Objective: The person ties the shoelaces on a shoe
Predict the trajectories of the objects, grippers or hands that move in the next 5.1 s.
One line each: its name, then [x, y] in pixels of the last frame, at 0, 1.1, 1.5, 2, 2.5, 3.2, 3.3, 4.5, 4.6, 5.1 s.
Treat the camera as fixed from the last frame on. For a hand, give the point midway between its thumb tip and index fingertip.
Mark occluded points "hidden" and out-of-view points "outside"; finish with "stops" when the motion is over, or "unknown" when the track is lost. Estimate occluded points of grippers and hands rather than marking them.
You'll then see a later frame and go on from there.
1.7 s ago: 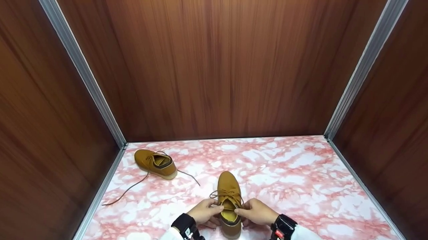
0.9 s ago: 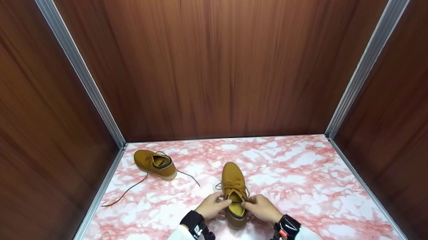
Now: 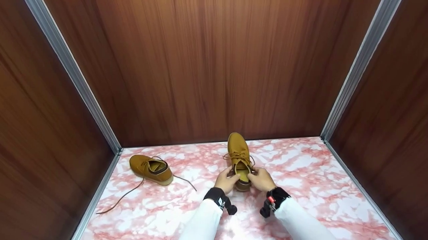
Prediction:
left hand: [240, 167] [236, 165] [233, 166] [212, 167] [185, 170] [158, 171] [157, 171] [155, 172] [155, 173] [156, 180]
right hand: [252, 168] [249, 163] [248, 163] [249, 162] [241, 165] [217, 171] [215, 172] [193, 176] [194, 176] [195, 180]

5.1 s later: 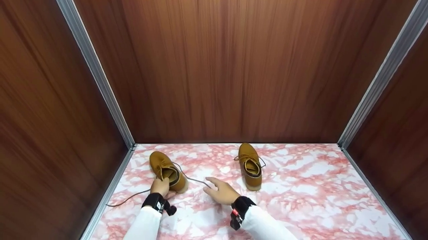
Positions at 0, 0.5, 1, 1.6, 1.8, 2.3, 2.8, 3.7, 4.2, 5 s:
tan suede shoe: [168, 172] [183, 182] [199, 193] [214, 202] [221, 204] [232, 208] [233, 205] stops
brown shoelace: [164, 166] [179, 176] [196, 186] [213, 193] [220, 195] [231, 198] [232, 194] [234, 192] stops
left hand: [168, 177] [181, 187] [198, 200] [212, 209] [218, 212] [229, 216] [232, 211] [223, 195] [221, 187] [221, 177]
right hand: [208, 180] [206, 189] [213, 195] [226, 205] [232, 208] [243, 213] [244, 210] [253, 203] [256, 197] [266, 179]

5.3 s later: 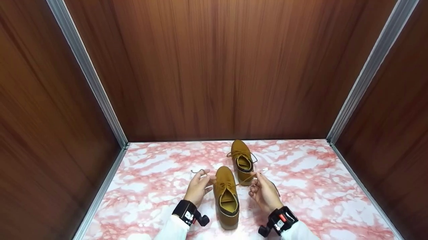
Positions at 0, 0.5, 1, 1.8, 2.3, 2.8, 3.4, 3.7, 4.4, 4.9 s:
brown shoelace: [226, 185] [227, 185] [227, 185] [227, 185] [227, 185] [228, 185] [228, 184] [228, 182] [228, 176] [229, 176]
left hand: [213, 171] [213, 169] [218, 164] [224, 164] [229, 163] [227, 168] [224, 171] stops
right hand: [257, 171] [259, 168] [258, 168] [256, 167] [256, 169] [255, 168] [250, 164] [246, 161] [239, 156] [237, 155]

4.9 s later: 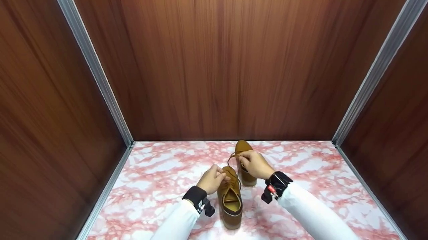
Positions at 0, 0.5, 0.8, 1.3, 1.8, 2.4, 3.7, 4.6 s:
left hand: [228, 171] [227, 176] [226, 174] [231, 171] [235, 171] [238, 173] [233, 174] [232, 174]
right hand: [241, 155] [240, 155] [239, 155] [239, 154] [238, 155] [236, 155] [243, 160] [249, 185]

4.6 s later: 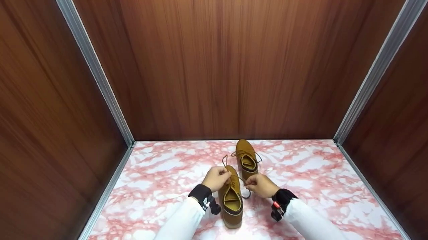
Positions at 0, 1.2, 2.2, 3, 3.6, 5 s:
right hand: [249, 185] [259, 178] [256, 172] [248, 174] [242, 178] [237, 184]

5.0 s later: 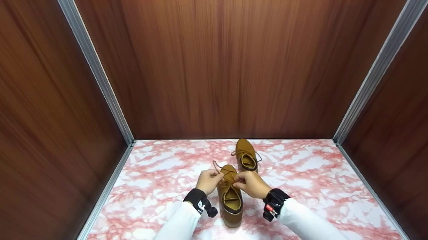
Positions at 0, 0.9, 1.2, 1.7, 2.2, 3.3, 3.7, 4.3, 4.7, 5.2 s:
right hand: [237, 183] [248, 177] [246, 180] [243, 180] [240, 180] [240, 182] [239, 177] [244, 165] [246, 161] [243, 161]

